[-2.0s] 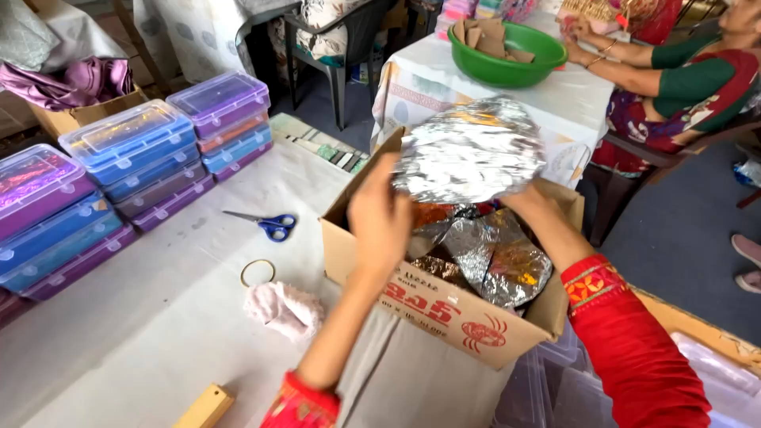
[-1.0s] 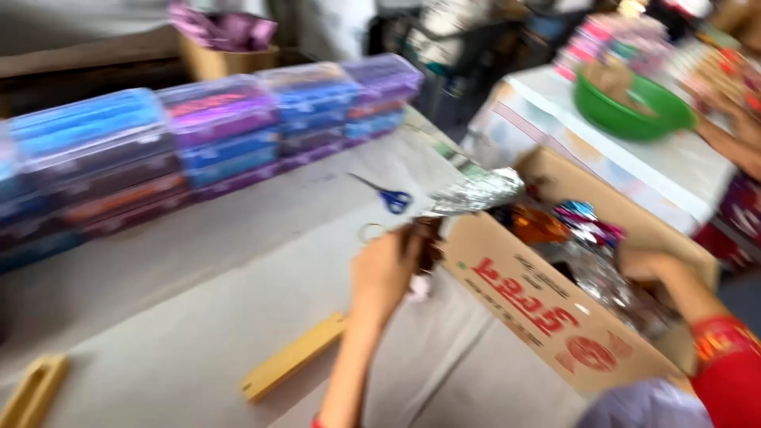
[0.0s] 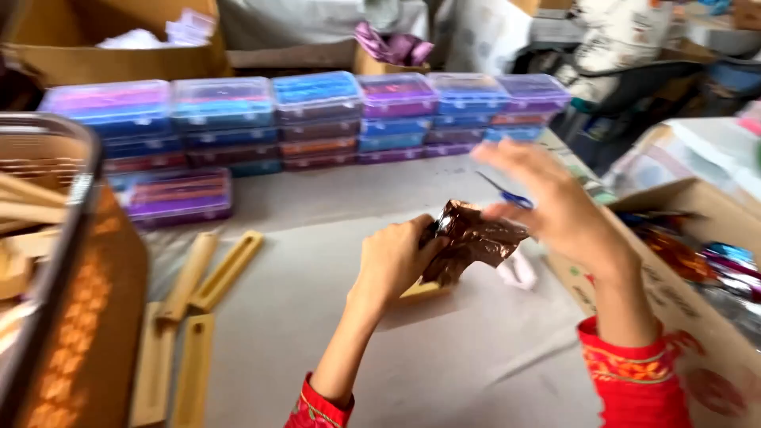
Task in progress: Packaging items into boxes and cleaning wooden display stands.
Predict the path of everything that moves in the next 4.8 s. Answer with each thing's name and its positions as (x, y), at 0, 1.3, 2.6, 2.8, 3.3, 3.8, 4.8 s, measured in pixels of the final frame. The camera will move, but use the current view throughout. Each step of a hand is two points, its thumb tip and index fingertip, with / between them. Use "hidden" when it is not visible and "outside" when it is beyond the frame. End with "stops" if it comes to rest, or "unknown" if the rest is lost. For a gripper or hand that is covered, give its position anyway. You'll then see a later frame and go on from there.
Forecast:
brown and silver foil sheet: (473, 240) (417, 242) (407, 244) (405, 242) (403, 235) (422, 225) (398, 238)
left hand: (446, 237)/(428, 236) (388, 215)/(369, 173) (402, 215)/(405, 212) (398, 212)/(401, 210) (386, 206)/(391, 202) (393, 207)/(393, 195) (358, 219)/(355, 217)
right hand: (488, 203)/(485, 142) (447, 205)/(439, 193) (430, 234)/(428, 226) (432, 235)/(432, 228) (437, 229)/(436, 224) (442, 201)/(442, 192) outside

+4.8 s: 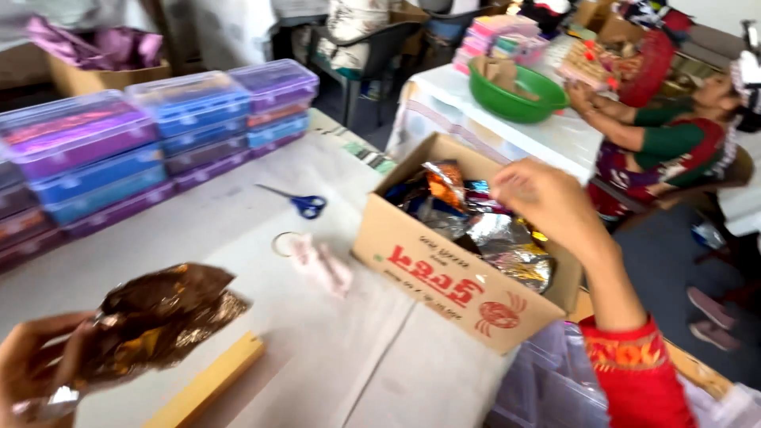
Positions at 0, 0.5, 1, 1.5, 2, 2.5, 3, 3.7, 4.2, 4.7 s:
brown and silver foil sheet: (160, 319) (162, 329) (163, 336) (163, 341) (161, 328) (156, 322) (83, 404) (155, 359) (175, 337) (130, 339)
right hand: (498, 198)/(499, 184) (484, 202)/(482, 197) (466, 195)/(464, 177) (465, 172)/(446, 167) (432, 204)/(425, 203) (436, 107)/(424, 107) (80, 421)/(27, 373) (180, 311)/(161, 298) (178, 259)/(158, 255) (157, 304)/(123, 277)

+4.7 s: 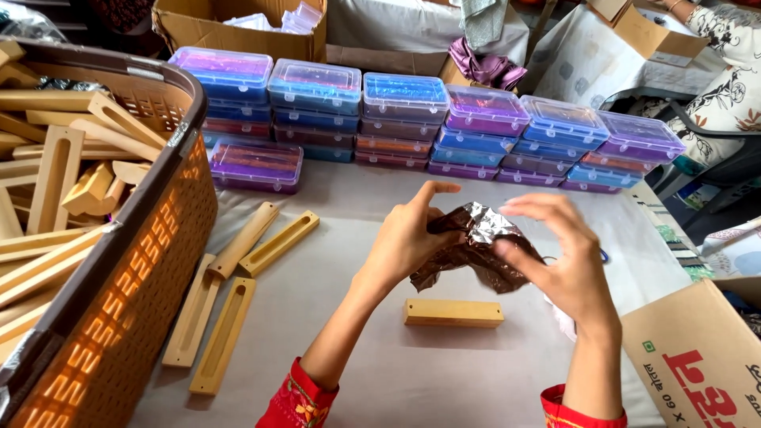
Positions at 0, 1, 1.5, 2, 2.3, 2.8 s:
brown and silver foil sheet: (476, 247) (470, 264) (466, 261) (467, 286) (475, 285) (476, 244)
left hand: (463, 238)/(453, 189) (461, 216)/(449, 213) (464, 223)/(449, 222) (457, 244)/(451, 236) (465, 245)/(456, 244) (449, 214)/(436, 213)
right hand: (510, 238)/(516, 207) (497, 263)/(489, 249) (488, 268)/(467, 249) (500, 289)/(471, 271) (499, 295)/(474, 278) (499, 286)/(474, 269)

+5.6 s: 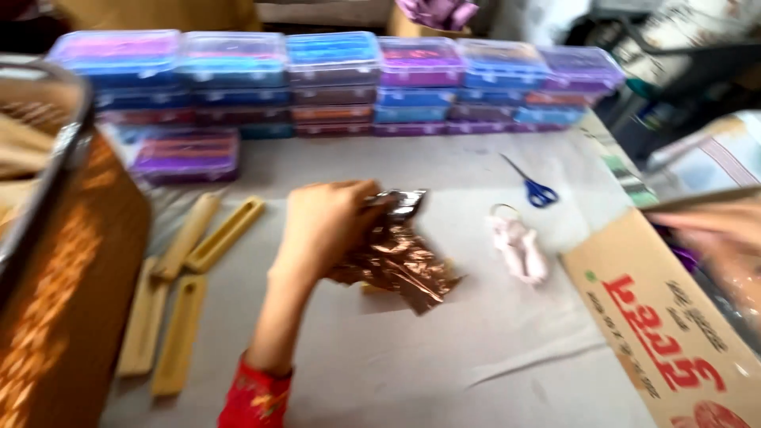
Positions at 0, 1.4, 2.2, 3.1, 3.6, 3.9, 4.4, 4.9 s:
brown and silver foil sheet: (392, 252) (416, 276) (421, 230) (424, 241) (449, 247) (443, 251) (422, 226) (386, 201)
left hand: (386, 201)/(374, 193) (410, 241)/(396, 224) (403, 195)/(392, 200) (400, 188)/(376, 151) (429, 220)/(414, 170) (417, 218)/(406, 181) (392, 206)/(379, 187) (369, 184)/(348, 177)

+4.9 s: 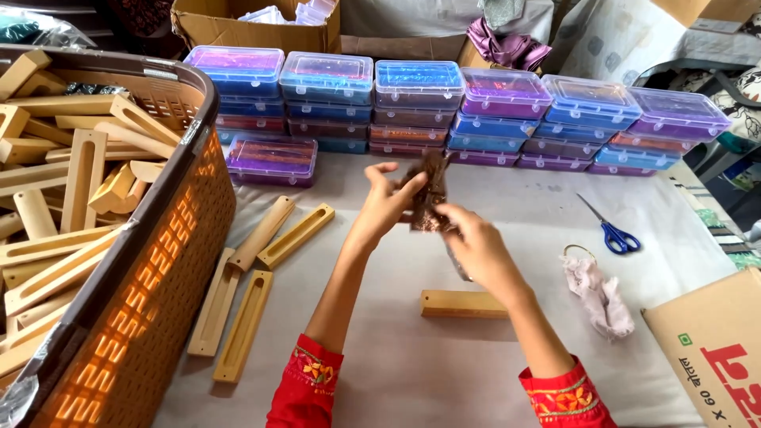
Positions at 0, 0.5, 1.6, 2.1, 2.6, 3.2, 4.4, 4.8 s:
brown and silver foil sheet: (430, 196) (461, 203) (408, 233) (432, 234) (465, 258) (445, 287) (450, 280) (458, 280)
rectangular wooden stand block: (468, 304) (468, 304) (468, 304) (468, 304) (518, 271) (456, 322) (458, 314) (461, 310)
left hand: (416, 176)/(393, 167) (420, 160)/(425, 162) (377, 212)/(375, 199) (422, 227)/(399, 229) (464, 317)/(460, 244) (428, 368)/(430, 308) (456, 367)/(442, 306) (441, 333)/(438, 303)
right hand: (442, 229)/(436, 205) (495, 195)/(483, 184) (447, 270)/(444, 254) (470, 332)/(463, 282) (517, 299)/(512, 270) (468, 344)/(453, 314) (463, 329)/(451, 304) (472, 334)/(458, 294)

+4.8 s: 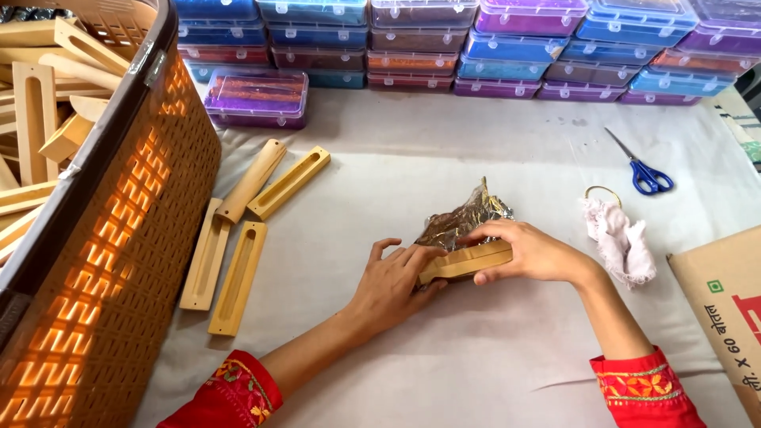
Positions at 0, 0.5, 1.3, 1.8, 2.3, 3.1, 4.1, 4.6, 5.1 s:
brown and silver foil sheet: (464, 228) (459, 234) (457, 238) (453, 240) (454, 240) (451, 254) (451, 261) stops
left hand: (443, 284)/(441, 253) (433, 267)/(432, 258) (437, 280)/(431, 233) (433, 278)/(423, 235) (432, 274)/(426, 246) (431, 271)/(419, 258) (418, 253)/(407, 231) (418, 255)/(407, 237) (436, 284)/(431, 237)
right hand: (476, 286)/(464, 243) (477, 273)/(469, 250) (475, 257)/(474, 248) (473, 279)/(459, 244) (472, 271)/(458, 242) (473, 267)/(466, 249) (470, 263)/(473, 252) (468, 263)/(467, 242) (471, 261)/(479, 255)

